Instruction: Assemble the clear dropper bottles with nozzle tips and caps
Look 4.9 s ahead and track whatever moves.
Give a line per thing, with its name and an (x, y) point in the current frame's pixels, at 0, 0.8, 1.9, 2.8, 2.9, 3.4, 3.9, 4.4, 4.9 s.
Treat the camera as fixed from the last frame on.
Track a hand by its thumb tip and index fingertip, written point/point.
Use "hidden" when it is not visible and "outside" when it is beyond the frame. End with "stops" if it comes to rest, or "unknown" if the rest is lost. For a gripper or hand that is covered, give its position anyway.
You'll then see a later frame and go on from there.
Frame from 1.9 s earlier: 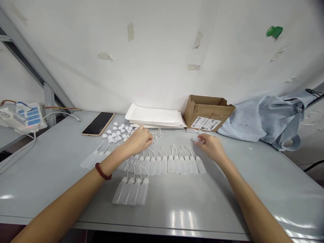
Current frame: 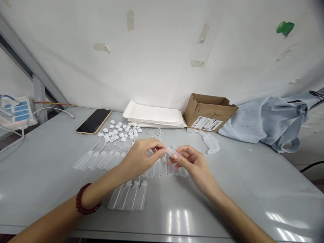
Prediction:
clear dropper bottle: (173, 154) (174, 159) (171, 160) (167, 169) (165, 172) (152, 194) (150, 198) (149, 197) (148, 196)
thin white nozzle tip: (166, 148) (169, 143) (168, 144) (167, 148) (165, 151) (155, 172) (155, 176) (154, 173) (153, 172)
left hand: (167, 150)/(166, 154) (171, 153)/(172, 154) (172, 153)/(173, 153) (168, 172)/(168, 164) (165, 176)/(165, 170) (149, 200)/(156, 187) (147, 204)/(152, 195) (147, 203)/(150, 193) (147, 208)/(152, 189)
right hand: (174, 154)/(177, 154) (167, 166)/(173, 154) (171, 161)/(168, 154) (166, 166)/(169, 163) (163, 171)/(167, 167) (154, 194)/(153, 197) (152, 195)/(158, 202) (153, 194)/(155, 195) (152, 194)/(153, 193)

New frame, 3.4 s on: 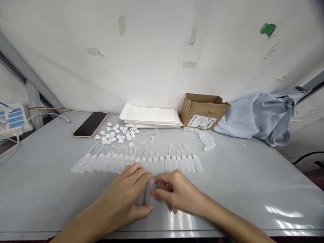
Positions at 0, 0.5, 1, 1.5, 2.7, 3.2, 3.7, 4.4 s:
thin white nozzle tip: hidden hidden hidden hidden hidden hidden (151, 139) (145, 133)
left hand: (147, 199)/(154, 185) (146, 203)/(151, 193) (146, 201)/(149, 192) (146, 207)/(150, 188) (145, 142)/(145, 142) (152, 141)/(151, 144) (149, 142)/(148, 146) (144, 133)/(145, 136)
right hand: (152, 192)/(152, 195) (150, 193)/(156, 200) (151, 192)/(153, 193) (150, 192)/(152, 191) (172, 156)/(174, 164) (203, 139)/(201, 138) (208, 146)/(207, 143) (213, 148)/(203, 145)

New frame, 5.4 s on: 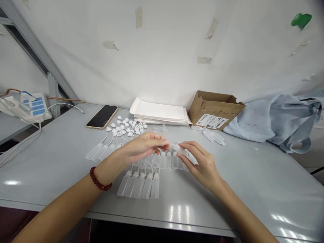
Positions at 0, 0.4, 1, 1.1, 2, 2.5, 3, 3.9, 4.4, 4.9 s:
clear dropper bottle: (180, 149) (177, 149) (179, 156) (178, 156) (176, 163) (167, 184) (164, 188) stops
thin white nozzle tip: (169, 146) (169, 145) (176, 139) (176, 139) (178, 144) (172, 163) (168, 167) (165, 168) stops
left hand: (170, 141)/(168, 149) (171, 142)/(172, 150) (176, 153)/(180, 149) (176, 153)/(179, 150) (176, 171)/(181, 158) (165, 197)/(170, 180) (162, 197)/(168, 182) (162, 195)/(162, 184) (165, 202)/(162, 185) (166, 204)/(162, 185)
right hand: (181, 154)/(178, 147) (180, 154)/(175, 145) (178, 155)/(177, 149) (177, 156)/(177, 150) (177, 155)/(177, 157) (168, 176)/(175, 184) (166, 182)/(169, 187) (164, 182)/(171, 189) stops

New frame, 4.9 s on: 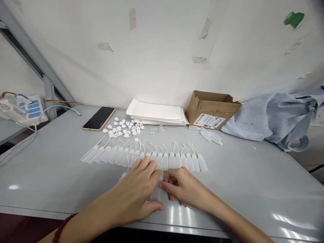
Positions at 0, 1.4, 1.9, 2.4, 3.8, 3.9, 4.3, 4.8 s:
clear dropper bottle: hidden (212, 138) (210, 140) (205, 134) (175, 148) (175, 148) (175, 148) (176, 151)
thin white nozzle tip: hidden (151, 136) (153, 133) (155, 129) (163, 138) (163, 137) (164, 137) (165, 140)
left hand: (162, 206)/(158, 186) (140, 138)/(152, 139) (150, 130)/(153, 131) (156, 129)/(156, 130) (169, 147)/(167, 144) (170, 147)/(167, 144) (169, 144)/(168, 146) (173, 147)/(173, 147)
right hand: (160, 184)/(169, 190) (211, 138)/(209, 137) (205, 138)/(207, 138) (204, 136)/(205, 137) (178, 152)/(177, 150) (178, 152)/(177, 150) (178, 152)/(177, 150) (176, 156)/(176, 153)

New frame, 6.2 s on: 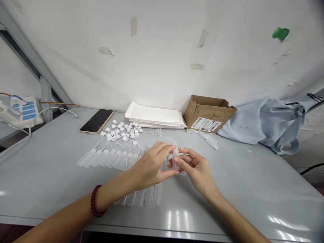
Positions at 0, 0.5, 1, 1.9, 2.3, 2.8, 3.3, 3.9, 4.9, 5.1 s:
clear dropper bottle: (176, 159) (168, 182) (167, 193) stops
thin white nozzle tip: (173, 140) (170, 162) (170, 173) (166, 171) stops
clear dropper bottle: hidden hidden hidden hidden hidden hidden (214, 143) (212, 141) (205, 143) (203, 143)
left hand: (179, 172)/(180, 153) (166, 194)/(173, 176) (165, 203)/(171, 188) (163, 202)/(166, 187) (163, 204)/(164, 189) (163, 181)/(162, 164) (149, 133)/(152, 133) (148, 143)/(163, 140) (154, 132)/(153, 132) (155, 132)/(154, 131)
right hand: (175, 157)/(176, 153) (172, 177)/(171, 180) (172, 189)/(175, 194) (170, 193)/(171, 192) (170, 194)/(172, 194) (171, 193)/(174, 195) (186, 156)/(190, 166) (208, 141)/(206, 138) (203, 145)/(203, 143) (202, 143)/(201, 142)

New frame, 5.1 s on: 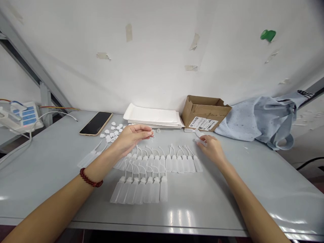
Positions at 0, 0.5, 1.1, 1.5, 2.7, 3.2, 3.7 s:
clear dropper bottle: (200, 142) (180, 150) (178, 150) (177, 151) (175, 154) (177, 155) (178, 156)
thin white nozzle tip: (152, 134) (167, 146) (168, 149) (167, 147) (171, 143) (172, 141) (173, 140)
left hand: (152, 133)/(152, 131) (163, 149)/(169, 149) (168, 152)/(171, 153) (168, 151)/(170, 151) (168, 157)/(178, 152) (170, 160)/(180, 153) (169, 160)/(179, 151)
right hand: (199, 142)/(199, 140) (179, 151)/(177, 144) (180, 150)/(180, 149) (179, 151)/(180, 151) (175, 156)/(172, 147) (177, 155)/(176, 149) (179, 153)/(176, 150)

